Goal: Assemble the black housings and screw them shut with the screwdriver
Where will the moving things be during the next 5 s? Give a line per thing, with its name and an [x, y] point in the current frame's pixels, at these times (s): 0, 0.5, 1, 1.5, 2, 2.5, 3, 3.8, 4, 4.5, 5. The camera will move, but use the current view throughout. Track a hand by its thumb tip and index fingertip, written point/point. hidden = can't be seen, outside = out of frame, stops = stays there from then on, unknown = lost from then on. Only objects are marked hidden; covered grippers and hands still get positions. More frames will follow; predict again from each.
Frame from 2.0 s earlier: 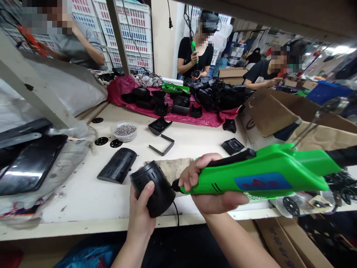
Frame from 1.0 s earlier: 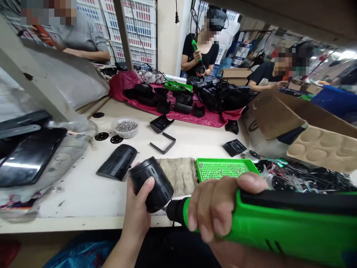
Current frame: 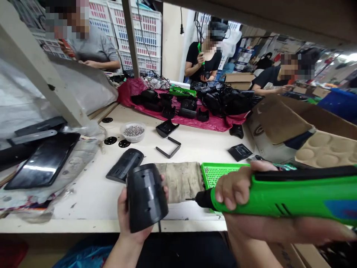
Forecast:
green electric screwdriver: [296, 195] [277, 176] [248, 166] [248, 154] [293, 157] [295, 171] [247, 167] [316, 173] [322, 155] [309, 167] [297, 167]
black housing with motor and cable: [148, 203] [139, 197] [149, 197] [155, 195] [156, 194] [158, 193] [160, 188] [182, 168] [178, 163] [157, 172] [158, 175]
black curved housing cover: [146, 196] [138, 191] [150, 190] [155, 189] [157, 188] [159, 186] [161, 182] [183, 161] [180, 157] [159, 167] [160, 171]
left hand: [127, 186]/[152, 170] [122, 184]/[152, 168] [130, 188]/[144, 170] [143, 182]/[151, 174] [148, 181]/[150, 173] [153, 180]/[151, 170] [160, 175]/[150, 166] [187, 155]/[178, 148] [187, 153]/[171, 139] [153, 158]/[156, 151] [154, 166]/[155, 158]
right hand: [354, 229]/[262, 167] [290, 207]/[229, 161] [240, 195]/[215, 159] [278, 180]/[211, 152] [339, 171]/[237, 150] [344, 201]/[218, 156] [275, 183]/[205, 163] [350, 187]/[253, 152] [342, 171]/[296, 136] [333, 183]/[259, 153] [315, 181]/[244, 151]

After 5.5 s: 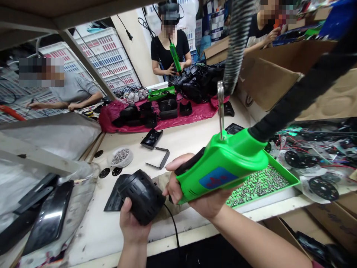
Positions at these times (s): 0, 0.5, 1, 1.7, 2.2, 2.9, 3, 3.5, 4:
green electric screwdriver: [218, 167] [171, 157] [201, 150] [200, 162] [243, 150] [182, 172] [178, 167] [195, 234] [181, 225]
black housing with motor and cable: [142, 199] [145, 198] [153, 203] [155, 206] [154, 206] [156, 205] [157, 205] [154, 202] [154, 203]
black curved housing cover: [143, 194] [145, 192] [154, 198] [156, 200] [156, 200] [158, 200] [159, 200] [155, 196] [154, 196]
left hand: [126, 196]/[137, 179] [130, 189]/[141, 177] [144, 193]/[144, 180] [150, 194]/[144, 182] [147, 194]/[144, 182] [152, 192]/[148, 181] [154, 193]/[147, 181] [151, 191]/[149, 182] [149, 191]/[149, 181]
right hand: [249, 179]/[167, 171] [181, 156]/[163, 172] [221, 158]/[169, 154] [212, 181]/[152, 168] [259, 170]/[166, 150] [162, 206]/[111, 197] [158, 208]/[104, 200] unknown

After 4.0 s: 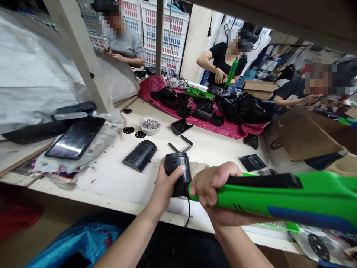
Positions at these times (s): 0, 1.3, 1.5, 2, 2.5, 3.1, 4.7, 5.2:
green electric screwdriver: [273, 197] [282, 192] [263, 177] [262, 181] [265, 176] [255, 137] stops
black housing with motor and cable: [177, 177] hidden hidden hidden hidden [181, 177] [173, 184] [173, 182]
black curved housing cover: [179, 172] hidden hidden hidden hidden [192, 172] [180, 180] [186, 179]
right hand: [279, 207]/[217, 188] [311, 206]/[237, 170] [307, 194]/[242, 165] [316, 203]/[240, 165] [316, 198]/[245, 164] [192, 189]/[208, 156] [176, 191]/[189, 165] [182, 186]/[192, 162]

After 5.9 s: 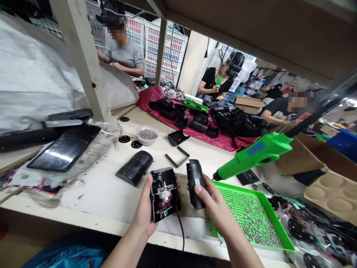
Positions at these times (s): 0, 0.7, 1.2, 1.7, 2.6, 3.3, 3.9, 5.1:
black housing with motor and cable: [165, 195] [158, 196] [157, 197] [159, 197] [163, 196] [168, 184] [175, 178] [174, 181]
black curved housing cover: [196, 184] [193, 177] [193, 168] [198, 161] [202, 161] [202, 161] [202, 161] [203, 158]
left hand: [152, 174]/[170, 173] [143, 178]/[161, 171] [141, 179]/[159, 175] [144, 178]/[161, 175] [148, 177]/[163, 174] [150, 168]/[163, 165] [171, 198]/[176, 185] [172, 206]/[177, 192]
right hand: [196, 182]/[192, 174] [197, 167]/[188, 170] [201, 166]/[196, 160] [204, 160]/[202, 151] [173, 189]/[173, 191] [188, 204]/[183, 193] [186, 202]/[183, 189] [196, 171]/[192, 160]

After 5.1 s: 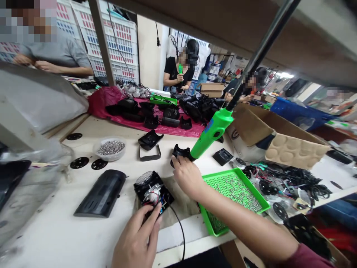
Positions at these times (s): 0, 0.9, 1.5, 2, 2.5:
green electric screwdriver: [212, 135] [212, 135] [212, 135] [212, 135] [218, 130]
black curved housing cover: [181, 155] [160, 163] [96, 244] [90, 246] [135, 233]
left hand: [157, 222]/[160, 205] [143, 220]/[144, 204] [62, 229]/[104, 203] [59, 240]/[107, 208] [103, 218]/[124, 194]
right hand: [177, 171]/[170, 161] [177, 156]/[174, 146] outside outside [204, 140]/[219, 123]

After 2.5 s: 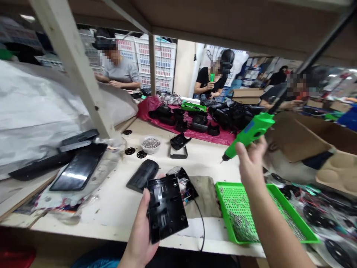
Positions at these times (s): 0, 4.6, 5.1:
green electric screwdriver: [249, 136] hidden [242, 141]
right hand: [233, 143]/[250, 130] [150, 113]/[151, 110] [154, 105]/[155, 105]

